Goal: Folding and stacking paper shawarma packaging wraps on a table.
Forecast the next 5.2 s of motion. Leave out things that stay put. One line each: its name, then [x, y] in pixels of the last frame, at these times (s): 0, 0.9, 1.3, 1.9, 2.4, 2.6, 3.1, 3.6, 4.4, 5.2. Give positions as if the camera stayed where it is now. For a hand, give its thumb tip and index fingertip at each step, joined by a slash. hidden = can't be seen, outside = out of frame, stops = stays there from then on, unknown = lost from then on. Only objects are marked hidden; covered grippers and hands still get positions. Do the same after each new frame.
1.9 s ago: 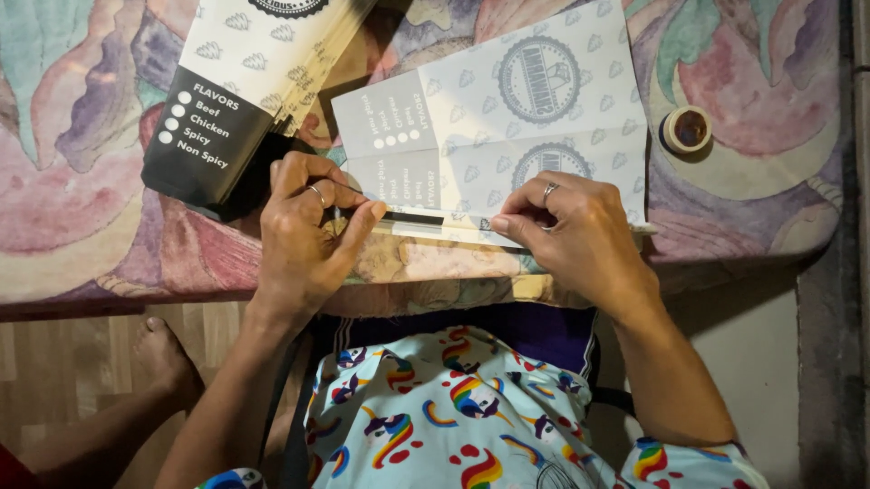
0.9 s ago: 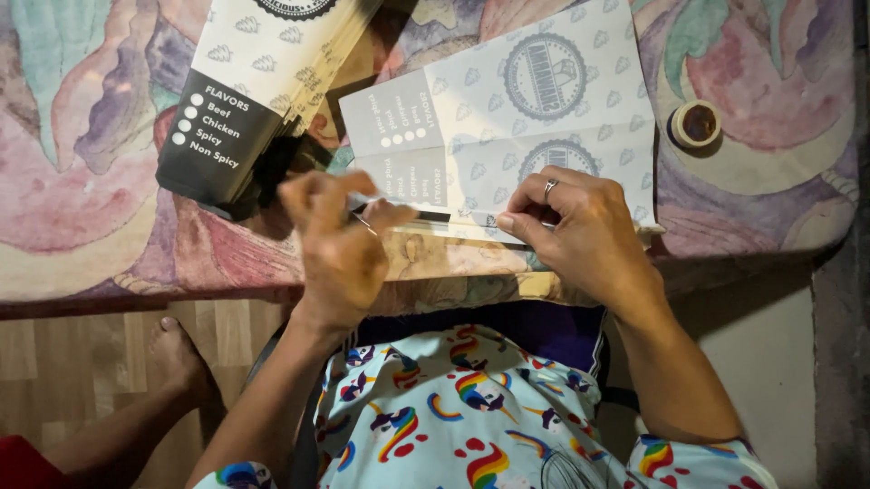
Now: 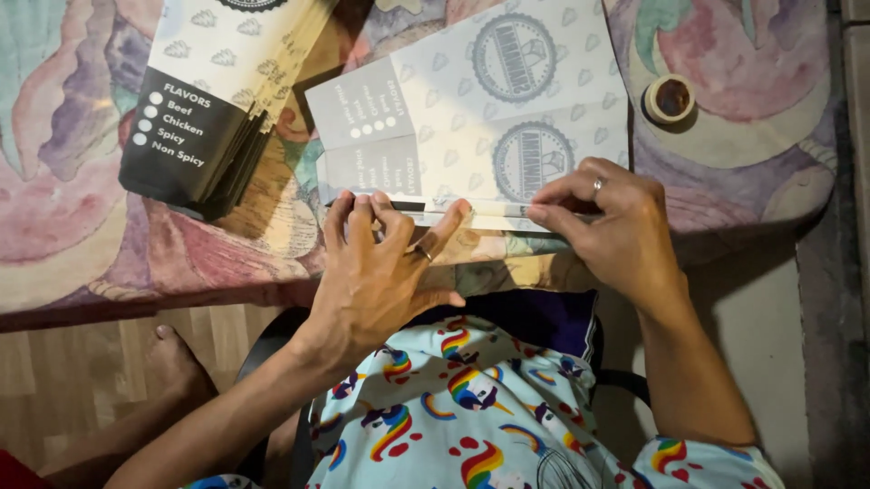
small round cream jar with brown center: [669, 101] [669, 101] [669, 101] [669, 101] [526, 211] [601, 216] [571, 222] [524, 215] [535, 213] [531, 219]
left hand: [467, 306]/[464, 205] [443, 226]/[518, 210] [417, 224]/[514, 208] [407, 227]/[513, 208] [415, 226]/[510, 206] [404, 225]/[510, 203] [405, 224]/[508, 205] [412, 227]/[511, 203] [418, 240]/[473, 203] [423, 251]/[466, 208]
right hand: [528, 205]/[536, 203] [560, 209]/[573, 208] [582, 205]/[599, 207] [675, 154]/[680, 152] [514, 230]/[521, 209] [589, 230]/[594, 211] [562, 238]/[570, 227] [513, 236]/[520, 215] [523, 237]/[528, 215] [520, 247]/[522, 219]

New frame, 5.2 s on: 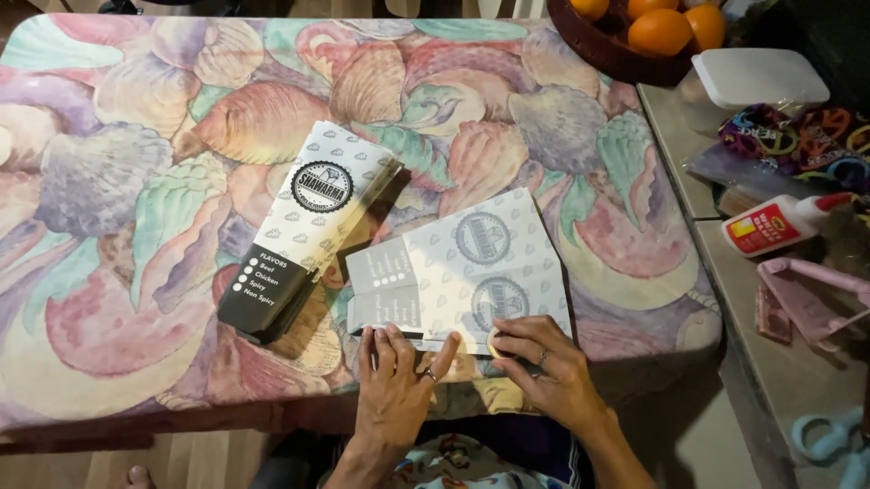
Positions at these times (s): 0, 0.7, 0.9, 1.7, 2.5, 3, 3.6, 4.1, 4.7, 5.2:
small round cream jar with brown center: [499, 342] [498, 343] [498, 342] [478, 346] [482, 344] [452, 333] [556, 344] [545, 337] stops
left hand: [421, 370]/[454, 334] [420, 363]/[454, 333] [419, 363]/[454, 332] [437, 371]/[455, 330] [443, 363]/[422, 326] [436, 361]/[418, 326] [435, 371]/[442, 334] stops
right hand: [492, 362]/[492, 341] [491, 361]/[491, 340] [491, 359]/[492, 339] [466, 354]/[465, 339] [475, 353]/[477, 337] [445, 348]/[445, 332] [552, 354]/[556, 342] [536, 353]/[544, 335] stops

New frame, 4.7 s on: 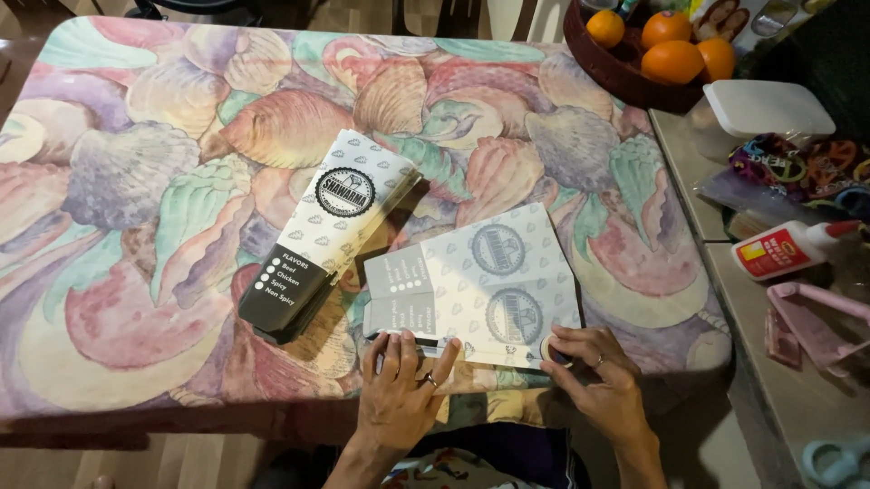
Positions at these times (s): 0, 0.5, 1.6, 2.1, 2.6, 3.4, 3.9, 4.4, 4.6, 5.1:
small round cream jar with brown center: [555, 349] [556, 350] [498, 357] [581, 362] [468, 349] [431, 345] hidden hidden hidden [358, 347]
left hand: [444, 377]/[453, 341] [443, 376]/[455, 342] [447, 377]/[455, 338] [445, 373]/[452, 336] [455, 395]/[423, 319] [458, 356]/[454, 337] [394, 346]/[391, 331] [414, 358]/[414, 345] [377, 351]/[382, 335] [366, 342]/[362, 331]
right hand: [543, 364]/[552, 346] [545, 364]/[554, 344] [487, 367]/[491, 353] [577, 374]/[582, 360] [462, 369]/[471, 325] [478, 377]/[482, 355] [490, 370]/[488, 353] stops

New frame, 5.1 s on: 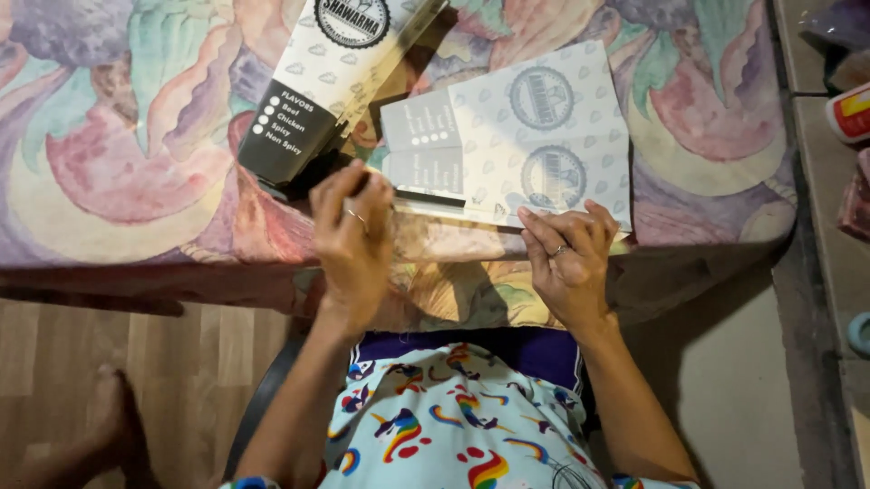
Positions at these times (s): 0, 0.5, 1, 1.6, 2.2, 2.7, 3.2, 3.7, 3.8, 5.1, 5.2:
small round cream jar with brown center: [379, 187] hidden hidden [516, 217] [609, 233] [692, 202] stops
left hand: [386, 191]/[382, 178] [383, 190]/[382, 179] [381, 200]/[383, 188] [518, 228]/[519, 188] [483, 236]/[473, 202] [467, 212]/[473, 201] [467, 225]/[470, 217] [487, 243]/[477, 211] [491, 248]/[480, 209] [499, 229]/[475, 188] [481, 217]/[476, 185]
right hand: [525, 227]/[522, 211] [524, 229]/[520, 213] [523, 225]/[521, 211] [517, 235]/[529, 206] [583, 231]/[600, 223] [681, 187]/[681, 178] [550, 219]/[542, 223] [540, 220]/[517, 208] [543, 219]/[520, 205] [500, 56]/[496, 54] [493, 66]/[497, 66]

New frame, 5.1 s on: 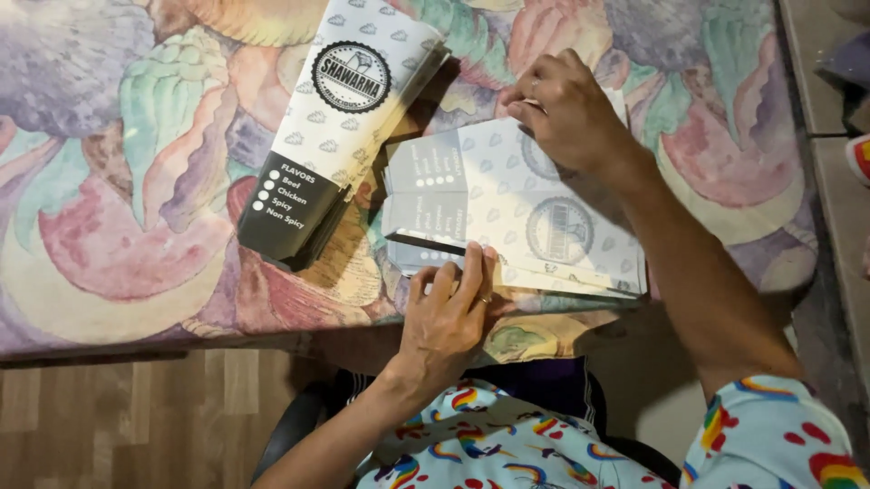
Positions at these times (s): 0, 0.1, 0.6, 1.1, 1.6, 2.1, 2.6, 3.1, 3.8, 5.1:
printed paper shawarma wrap: [517, 197] [515, 195] [511, 209] [517, 222] [521, 226] stops
left hand: [513, 296]/[487, 252] [495, 285]/[488, 250] [514, 297]/[487, 250] [501, 295]/[488, 268] [447, 250]/[448, 245] [448, 250]/[446, 257] [437, 248]/[443, 257] [446, 253]/[447, 265] [468, 261]/[471, 267] [516, 310]/[521, 256]
right hand: [508, 108]/[503, 104] [500, 115]/[504, 113] [544, 155]/[538, 153] [507, 260]/[506, 258] [511, 281]/[514, 261] [591, 275]/[584, 278] [593, 290]/[581, 275] [590, 291]/[591, 278] [600, 286]/[599, 279] [693, 252]/[709, 230]

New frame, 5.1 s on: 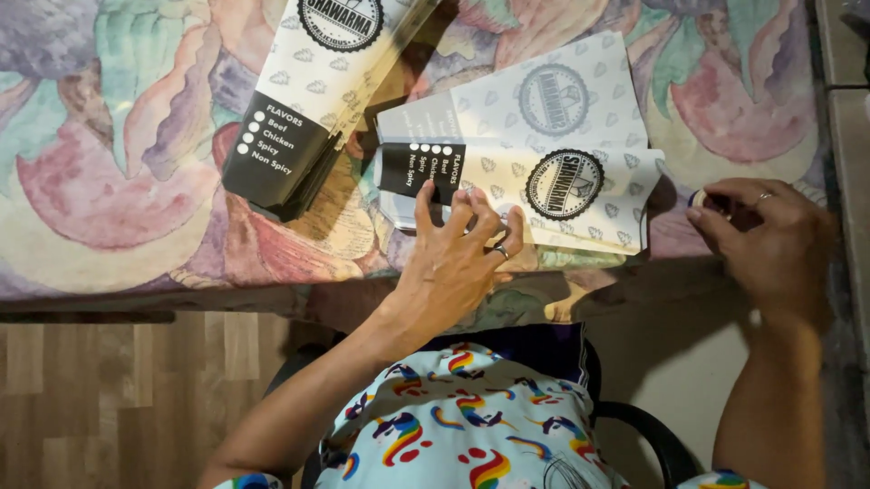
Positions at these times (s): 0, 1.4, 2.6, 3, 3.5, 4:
small round cream jar with brown center: [710, 205] [633, 152] [615, 239] [618, 241] [716, 182] [716, 182]
left hand: [509, 270]/[514, 211] [509, 269]/[518, 220] [510, 271]/[520, 215] [511, 274]/[543, 223] [500, 228]/[512, 219] [505, 223]/[511, 219]
right hand: [694, 212]/[712, 188] [628, 181]/[630, 167] [607, 257]/[607, 237] [607, 249]/[609, 234] [650, 224]/[652, 217] [621, 244]/[617, 248]

